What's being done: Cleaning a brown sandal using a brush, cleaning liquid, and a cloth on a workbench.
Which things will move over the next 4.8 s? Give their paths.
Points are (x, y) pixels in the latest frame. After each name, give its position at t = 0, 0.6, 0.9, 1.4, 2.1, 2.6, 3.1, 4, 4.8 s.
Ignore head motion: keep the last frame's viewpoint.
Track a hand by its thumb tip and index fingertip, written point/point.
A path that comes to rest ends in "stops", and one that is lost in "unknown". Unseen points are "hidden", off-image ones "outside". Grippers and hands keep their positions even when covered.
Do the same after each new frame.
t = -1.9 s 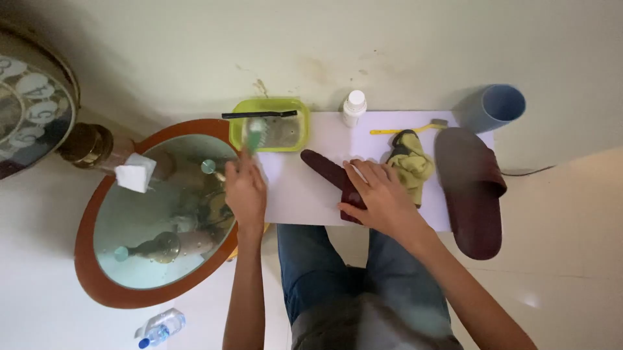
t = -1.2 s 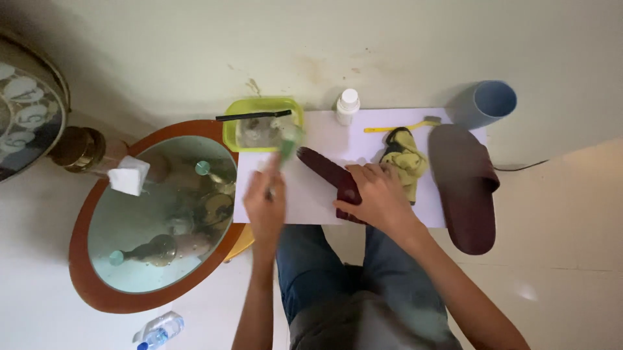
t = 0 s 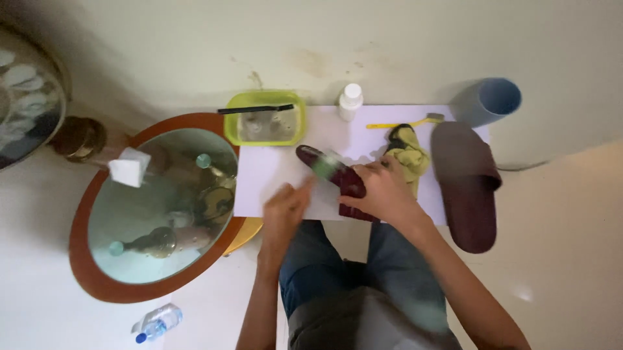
green scrub brush: (317, 175) (321, 187) (291, 168) (274, 160) (292, 175) (297, 178) (328, 183) (292, 176) (328, 185)
brown slide sandal: (349, 183) (347, 185) (350, 184) (348, 184) (357, 193) stops
left hand: (305, 194)/(311, 186) (309, 206)/(315, 192) (285, 188)/(288, 172) (269, 179)/(263, 155) (278, 166)/(271, 167) (280, 171)/(277, 169) (316, 172)/(305, 167) (276, 172)/(268, 172) (316, 175)/(308, 176)

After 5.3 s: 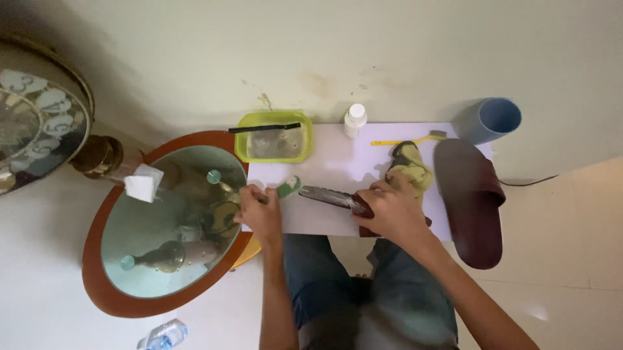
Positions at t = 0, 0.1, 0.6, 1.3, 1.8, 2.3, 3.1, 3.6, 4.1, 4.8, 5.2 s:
green scrub brush: (279, 192) (295, 193) (308, 193) (315, 195) (284, 213) (363, 246) (291, 242) (290, 214) (297, 202) (313, 223) (324, 227)
brown slide sandal: (359, 205) (361, 205) (361, 205) (358, 208) (364, 208) (364, 208) (361, 211) (337, 209) (338, 215) (329, 223) (326, 209)
left hand: (269, 192)/(259, 192) (285, 190)/(279, 191) (298, 193)/(292, 192) (299, 193)/(294, 193) (268, 212)/(274, 209) (360, 230)/(368, 230) (280, 230)/(291, 227) (283, 198)/(267, 185) (291, 186)/(269, 173) (298, 195)/(292, 192) (308, 204)/(304, 203)
right hand: (352, 214)/(360, 195) (352, 214)/(360, 194) (352, 216)/(362, 195) (346, 219)/(358, 198) (368, 152)/(350, 148) (395, 183)/(395, 160) (326, 202)/(327, 184) (340, 205)/(351, 190) (336, 210)/(348, 195) (329, 230)/(345, 204) (328, 215)/(342, 202)

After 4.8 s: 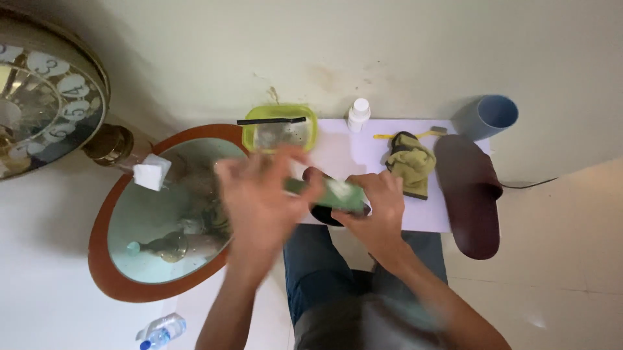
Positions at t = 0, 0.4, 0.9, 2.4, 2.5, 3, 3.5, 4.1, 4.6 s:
green scrub brush: (323, 192) (333, 198) (329, 187) (322, 166) (351, 184) (321, 171) (321, 174) (320, 177) (333, 182)
brown slide sandal: (335, 204) (333, 189) (342, 206) (354, 192) (353, 199) (351, 198) (352, 200) (358, 194) (360, 200)
left hand: (310, 167)/(304, 163) (318, 177)/(315, 175) (320, 171)/(303, 162) (313, 149)/(294, 135) (339, 156)/(329, 154) (312, 145)/(296, 137) (318, 154)/(307, 141) (311, 166)/(310, 161) (328, 162)/(324, 155)
right hand: (335, 211)/(351, 185) (335, 194)/(349, 182) (353, 192)/(361, 179) (366, 195)/(374, 174) (366, 197)/(373, 178) (354, 201)/(360, 185) (348, 204)/(365, 186) (367, 192)/(374, 175) (366, 196)/(371, 178)

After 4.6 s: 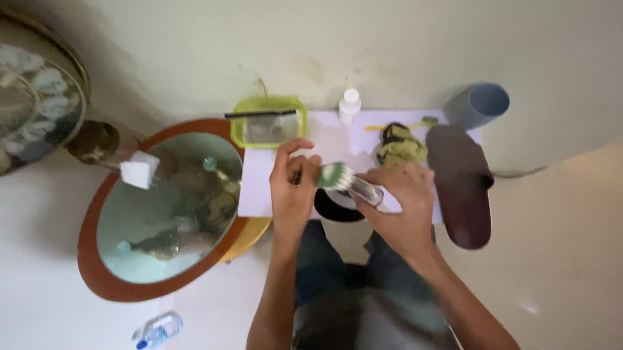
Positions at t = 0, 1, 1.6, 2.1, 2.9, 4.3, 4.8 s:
green scrub brush: (322, 176) (339, 188) (342, 190) (286, 162) (337, 177) (297, 142) (297, 168)
brown slide sandal: (350, 193) (343, 204) (341, 184) (338, 186) (322, 152) (342, 172) (358, 164)
left hand: (317, 156)/(312, 149) (338, 166)/(321, 146) (348, 164)/(336, 157) (274, 132)/(253, 125) (338, 168)/(324, 163) (287, 130)/(274, 120) (336, 181)/(317, 165)
right hand: (356, 189)/(360, 171) (348, 197)/(358, 182) (343, 188)/(343, 180) (336, 187)/(343, 175) (339, 169)/(348, 165) (353, 182)/(360, 167) (367, 168)/(381, 157)

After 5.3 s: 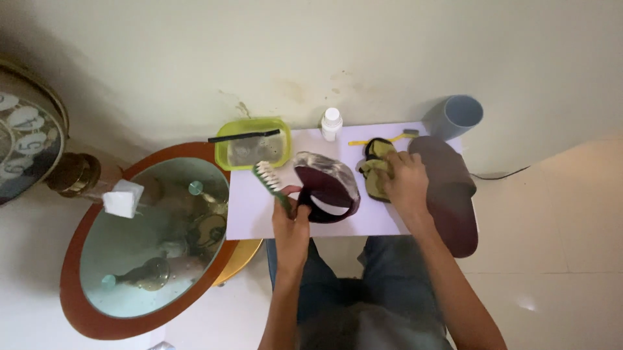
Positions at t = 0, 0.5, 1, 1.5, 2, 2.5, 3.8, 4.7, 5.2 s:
green scrub brush: (275, 188) (262, 191) (320, 204) (338, 224) (309, 219) (292, 213) (295, 210) (318, 217) (294, 213)
brown slide sandal: (327, 187) (319, 185) (348, 212) (323, 211) (334, 211) (330, 211) (329, 213) (332, 219) (328, 214)
left hand: (303, 209)/(301, 188) (285, 207)/(279, 200) (308, 213)/(315, 193) (335, 238)/(336, 235) (310, 232)/(313, 233) (293, 227)/(290, 212) (296, 222)/(294, 208) (316, 234)/(318, 225) (295, 226)/(293, 210)
right hand: (382, 170)/(386, 157) (344, 198)/(356, 143) (363, 220)/(363, 198) (359, 225)/(369, 218) (362, 225)/(369, 217) (362, 226)/(367, 218) (359, 227)/(363, 219) (362, 234)/(359, 220) (361, 233)/(362, 218)

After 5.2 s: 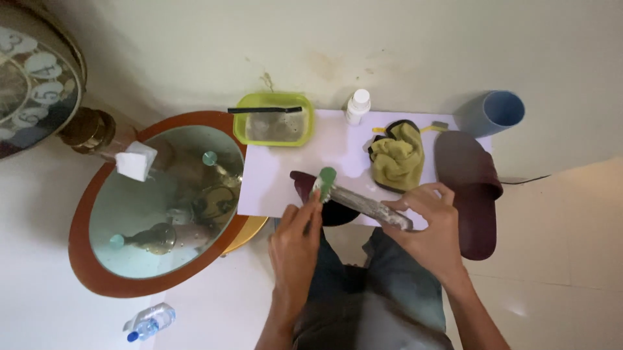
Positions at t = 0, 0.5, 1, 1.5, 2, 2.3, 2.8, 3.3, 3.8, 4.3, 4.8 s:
green scrub brush: (318, 195) (343, 205) (336, 207) (336, 204) (370, 216) (378, 222) (314, 195) (362, 208) (335, 200) (312, 195) (328, 196)
brown slide sandal: (352, 201) (352, 201) (354, 200) (355, 200) (346, 201) (345, 204) (358, 204) (356, 215) stops
left hand: (319, 210)/(318, 193) (335, 223)/(337, 218) (331, 223)/(334, 219) (332, 218)/(338, 204) (350, 236)/(366, 217) (365, 243)/(376, 225) (302, 204)/(316, 186) (355, 187)/(358, 170) (319, 190)/(320, 169) (298, 185)/(296, 175) (313, 184)/(311, 172)
right hand: (385, 224)/(388, 210) (383, 220)/(395, 214) (384, 219)/(401, 216) (385, 217)/(403, 215) (386, 225)/(401, 221) (389, 225)/(399, 221) (392, 218)/(403, 212) (393, 216)/(400, 210) (389, 221)/(396, 214) stops

